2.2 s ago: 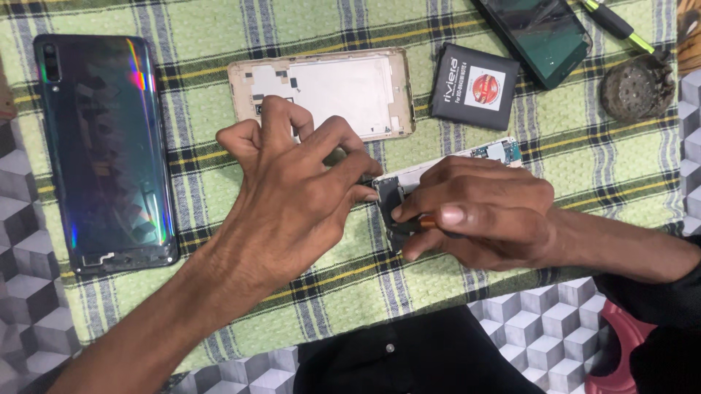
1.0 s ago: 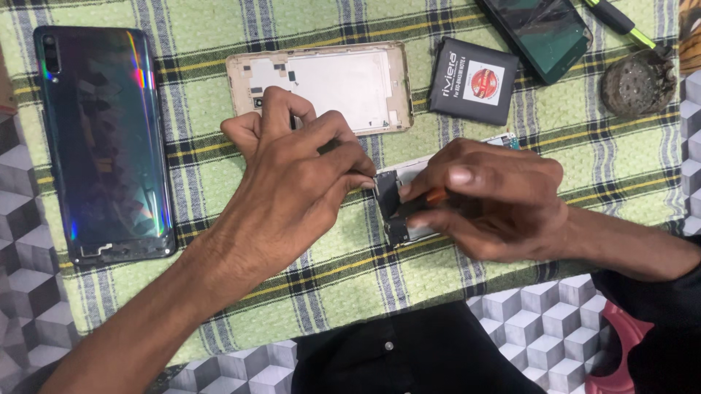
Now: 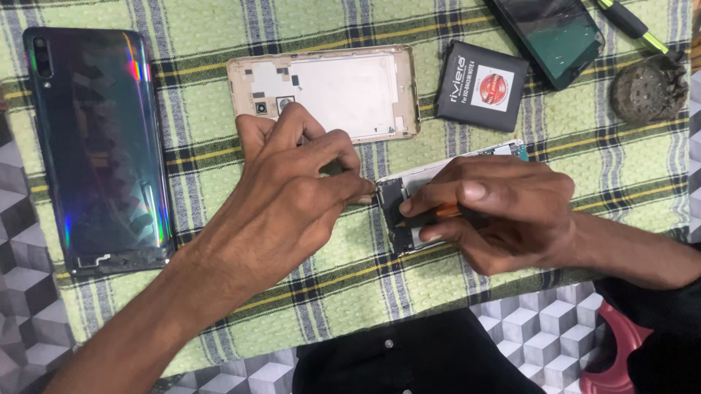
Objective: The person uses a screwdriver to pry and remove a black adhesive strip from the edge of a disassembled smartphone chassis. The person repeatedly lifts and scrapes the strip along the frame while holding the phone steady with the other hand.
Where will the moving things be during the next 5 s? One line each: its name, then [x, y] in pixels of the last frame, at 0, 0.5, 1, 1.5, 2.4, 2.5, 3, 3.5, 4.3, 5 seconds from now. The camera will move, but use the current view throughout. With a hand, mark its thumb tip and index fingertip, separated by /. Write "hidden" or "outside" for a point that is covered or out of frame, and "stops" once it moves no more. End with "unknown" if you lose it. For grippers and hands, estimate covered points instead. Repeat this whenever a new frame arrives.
orange and black screwdriver: [445, 211] [445, 216] [440, 224] [441, 219] [484, 201] [510, 183] [502, 139] [500, 134] [511, 148] [463, 238]
left hand: [353, 202]/[367, 198] [363, 215]/[364, 202] [369, 224]/[362, 200] [367, 223]/[360, 194] [369, 231]/[359, 193] [381, 256]/[371, 184] [392, 270]/[381, 178] [393, 270]/[379, 180] [398, 291]/[379, 190] [391, 276]/[386, 180]
right hand: [430, 230]/[463, 188] [459, 227]/[456, 200] [417, 235]/[456, 213] [414, 245]/[455, 205] [477, 204]/[546, 155] [495, 178]/[599, 117] [492, 147]/[587, 74] [496, 140]/[575, 54] [504, 156]/[605, 82] [471, 258]/[493, 219]

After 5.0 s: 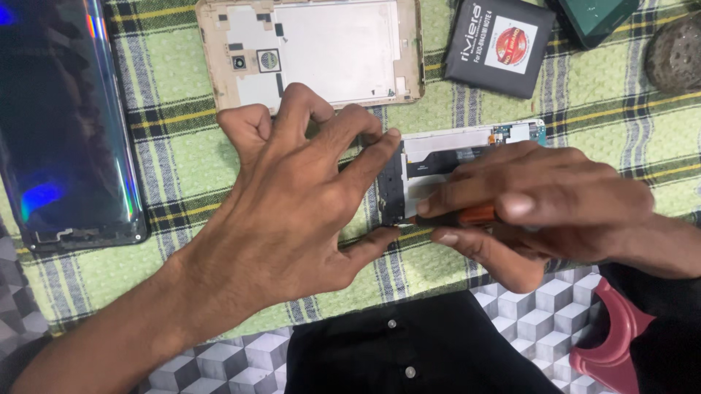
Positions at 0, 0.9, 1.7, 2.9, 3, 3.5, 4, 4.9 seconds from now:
orange and black screwdriver: [466, 217] [467, 214] [481, 178] [472, 179] [478, 174] [496, 165] [480, 343] [464, 332]
left hand: [384, 255]/[382, 150] [382, 253]/[387, 153] [383, 214]/[384, 163] [378, 198]/[384, 164] [381, 223]/[381, 159] [373, 248]/[372, 172] [380, 233]/[381, 153] [389, 193]/[386, 166]
right hand: [472, 239]/[502, 196] [494, 257]/[488, 217] [464, 181]/[505, 114] [457, 187]/[513, 124] [461, 176]/[537, 122] [470, 171]/[556, 108] [441, 321]/[467, 310] [438, 297]/[501, 387]

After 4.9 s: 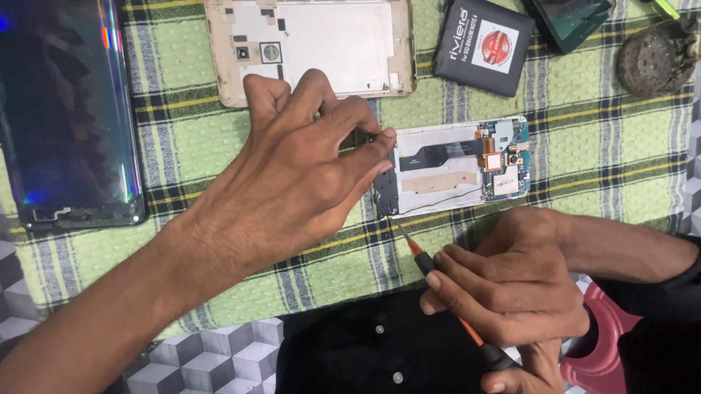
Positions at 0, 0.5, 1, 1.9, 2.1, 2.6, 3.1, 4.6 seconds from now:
orange and black screwdriver: [455, 311] [449, 300] [445, 295] [418, 291] [420, 290] [464, 276] [599, 215] [477, 198]
thin black wire-like strip: [440, 201] [441, 203] [440, 222] [434, 247] [434, 247] hidden hidden hidden
left hand: [382, 180]/[379, 155] [377, 179]/[379, 156] [373, 254]/[374, 138] [374, 248]/[383, 156] [373, 252]/[383, 152] [377, 250]/[383, 142] [395, 241]/[380, 141] [382, 250]/[366, 152]
right hand: [429, 281]/[491, 360] [419, 276]/[486, 369] [397, 277]/[444, 299] [416, 281]/[430, 266] [421, 279]/[433, 263] [451, 274]/[470, 260] [634, 251]/[620, 230] [451, 197]/[463, 191]

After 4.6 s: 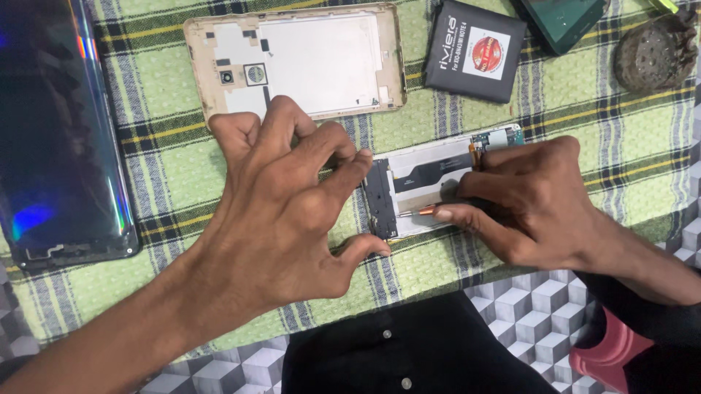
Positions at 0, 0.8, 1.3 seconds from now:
left hand: [382, 266]/[360, 168] [373, 249]/[359, 162] [376, 254]/[363, 169]
right hand: [449, 206]/[462, 198] [445, 204]/[456, 204] [442, 212]/[452, 214]

